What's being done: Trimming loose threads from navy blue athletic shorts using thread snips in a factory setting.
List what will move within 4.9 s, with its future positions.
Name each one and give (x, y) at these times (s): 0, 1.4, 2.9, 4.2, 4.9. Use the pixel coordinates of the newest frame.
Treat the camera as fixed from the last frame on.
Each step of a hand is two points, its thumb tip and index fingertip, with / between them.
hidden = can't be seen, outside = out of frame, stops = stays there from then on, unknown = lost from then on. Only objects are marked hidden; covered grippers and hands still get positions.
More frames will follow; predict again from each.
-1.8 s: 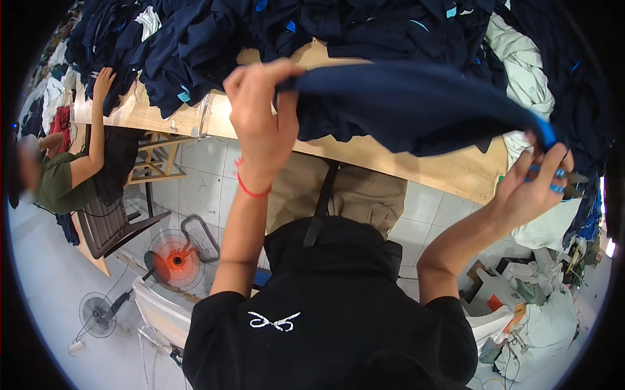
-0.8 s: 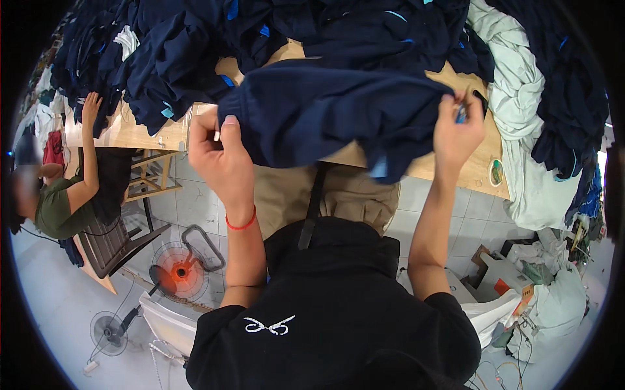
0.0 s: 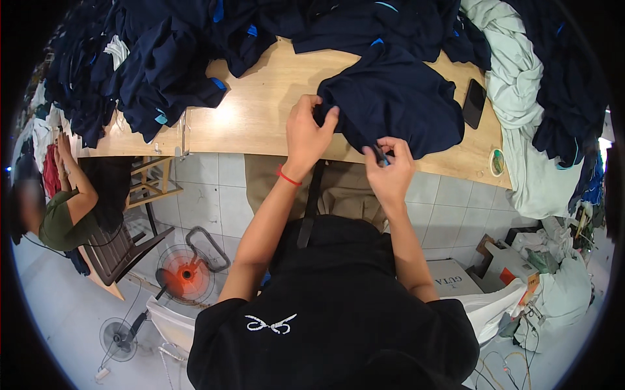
navy blue athletic shorts: (395, 102) (375, 87) (324, 138) (330, 116) (330, 123)
blue-handled thread snips: (381, 156) (440, 111) (493, 151) (402, 157) (377, 162)
left hand: (333, 111)/(318, 103) (301, 109)/(297, 98) (191, 150)/(196, 156) (285, 137)/(254, 81) (313, 163)/(294, 108)
right hand: (370, 149)/(384, 142) (428, 100)/(431, 97) (476, 136)/(477, 132) (385, 159)/(387, 145) (357, 152)/(359, 141)

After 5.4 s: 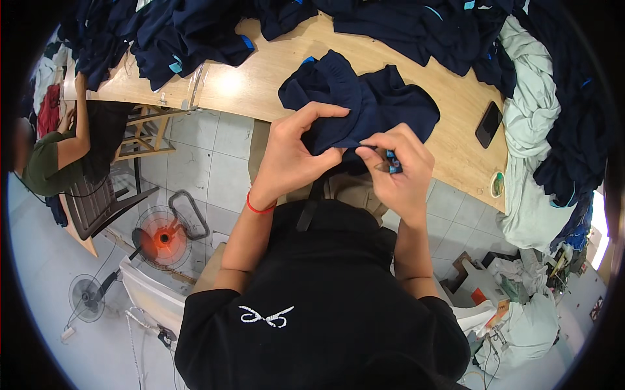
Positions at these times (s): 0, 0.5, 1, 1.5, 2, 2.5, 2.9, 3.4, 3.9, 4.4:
navy blue athletic shorts: (356, 107) (352, 111) (349, 115) (346, 121) (350, 114) (353, 109) (350, 123) (356, 112) stops
blue-handled thread snips: (389, 163) (354, 186) (341, 186) (335, 197) (351, 173) (395, 150) (418, 134) (386, 163) (378, 162) hidden
left hand: (337, 147)/(340, 117) (323, 154)/(317, 118) (308, 128)/(308, 101) (294, 148)/(287, 89) (305, 164)/(285, 90) (305, 126)/(314, 104) (333, 150)/(336, 150) (347, 157)/(339, 152) stops
right hand: (359, 149)/(369, 141) (357, 176)/(351, 148) (352, 177)/(341, 150) (345, 182)/(337, 166) (359, 165)/(354, 146) (374, 147)/(375, 137) (387, 131)/(386, 137) (363, 142)/(367, 139) (360, 157)/(371, 157) (373, 144)/(382, 145)

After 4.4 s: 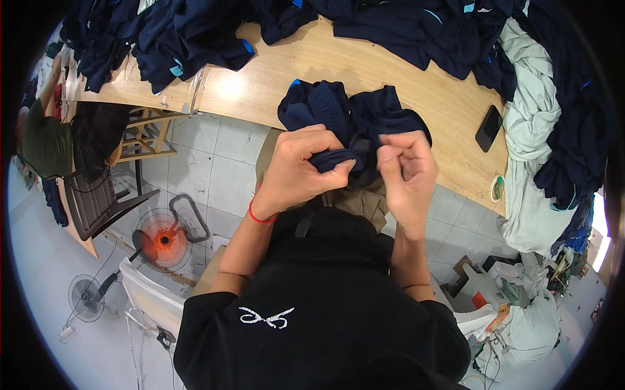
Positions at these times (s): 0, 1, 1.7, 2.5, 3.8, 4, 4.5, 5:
navy blue athletic shorts: (352, 119) (326, 99) (323, 103) (327, 106) (324, 105) (329, 111) (318, 98) (343, 118)
blue-handled thread snips: hidden hidden (400, 158) (397, 156) (388, 175) (402, 123) (390, 151) (416, 142)
left hand: (345, 165)/(336, 159) (316, 128)/(296, 57) (312, 146)/(288, 74) (325, 147)/(305, 88) (310, 130)/(303, 104) (306, 124)/(315, 113) (266, 119)/(263, 73) (318, 163)/(334, 166)
right hand: (372, 149)/(381, 151) (349, 171)/(361, 168) (364, 149)/(367, 139) (371, 143)/(376, 128) (364, 167)/(392, 98) (388, 117)/(413, 82) (374, 141)/(356, 143) (408, 150)/(390, 136)

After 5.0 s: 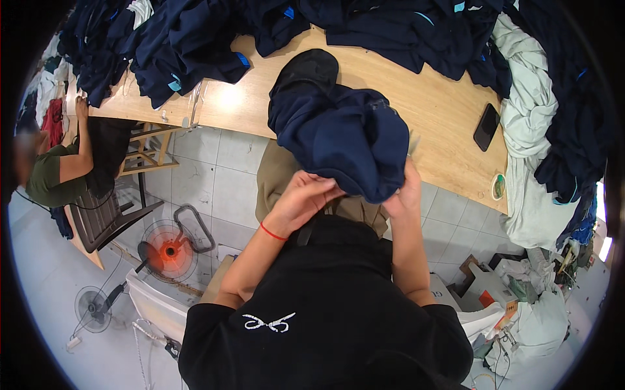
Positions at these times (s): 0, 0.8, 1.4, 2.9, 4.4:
navy blue athletic shorts: (340, 127) (348, 134) (352, 138) (387, 121) (356, 128)
blue-handled thread snips: (413, 146) (434, 174) (419, 163) (518, 159) (405, 126)
left hand: (317, 172)/(333, 174) (271, 156)/(276, 132) (317, 189)/(331, 184) (249, 70)/(270, 33) (319, 132)/(306, 128)
right hand: (405, 154)/(387, 142) (424, 156)/(429, 149) (409, 160)/(416, 150) (521, 147)/(523, 138) (390, 122)/(390, 120)

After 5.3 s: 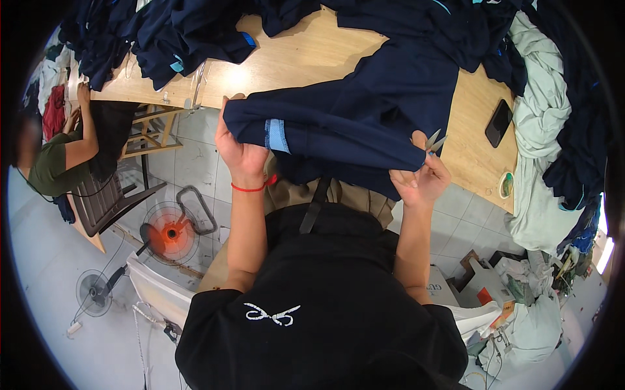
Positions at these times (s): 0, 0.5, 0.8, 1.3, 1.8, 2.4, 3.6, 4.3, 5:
navy blue athletic shorts: (356, 122) (363, 120) (364, 118) (351, 122) (357, 118) (341, 124) (344, 127) (328, 115) (327, 117)
blue-handled thread snips: (432, 147) (426, 143) (422, 143) (417, 149) (444, 86) (437, 166) (462, 160) (421, 171) (415, 163)
left hand: (222, 103)/(233, 103) (259, 108)/(268, 91) (262, 103)/(269, 85) (210, 103)/(197, 88) (360, 78)/(361, 68) (359, 128)/(350, 119) (308, 114)/(353, 117) (347, 134)/(351, 130) (356, 147)/(360, 150)
right hand: (429, 156)/(425, 156) (421, 132)/(419, 136) (417, 132)/(413, 136) (400, 146)/(394, 145) (429, 88)/(434, 87) (425, 153)/(426, 150) (453, 159)/(451, 151) (395, 150)/(400, 134) (376, 151)/(380, 156)

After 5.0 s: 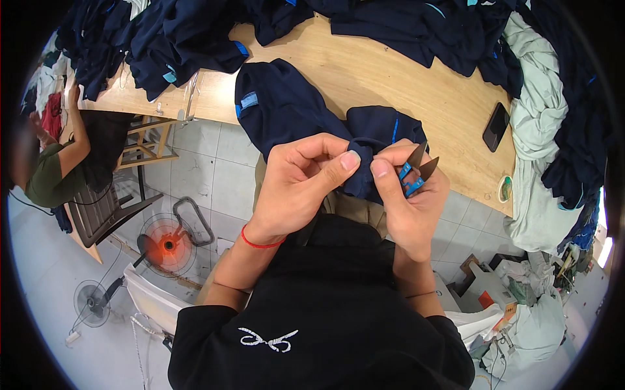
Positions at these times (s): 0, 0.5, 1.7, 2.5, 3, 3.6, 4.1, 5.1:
navy blue athletic shorts: (322, 127) (320, 123) (319, 133) (322, 130) (321, 126) (320, 127) (322, 126) (336, 140)
blue-handled thread snips: (415, 173) (417, 172) (413, 176) (415, 188) (406, 159) (397, 178) (394, 182) (388, 141)
left hand: (353, 158)/(357, 161) (352, 161)/(356, 162) (355, 171)/(357, 179) (354, 169)/(361, 168) (346, 147)/(358, 146) (347, 155)/(355, 154) (345, 157)/(350, 157) (290, 88)/(286, 64)
right hand: (373, 161)/(378, 166) (375, 163)/(380, 168) (379, 170)/(381, 175) (385, 160)/(390, 159) (407, 163)/(397, 150) (374, 172)/(390, 168) (373, 175)/(390, 166) (367, 130)/(369, 106)

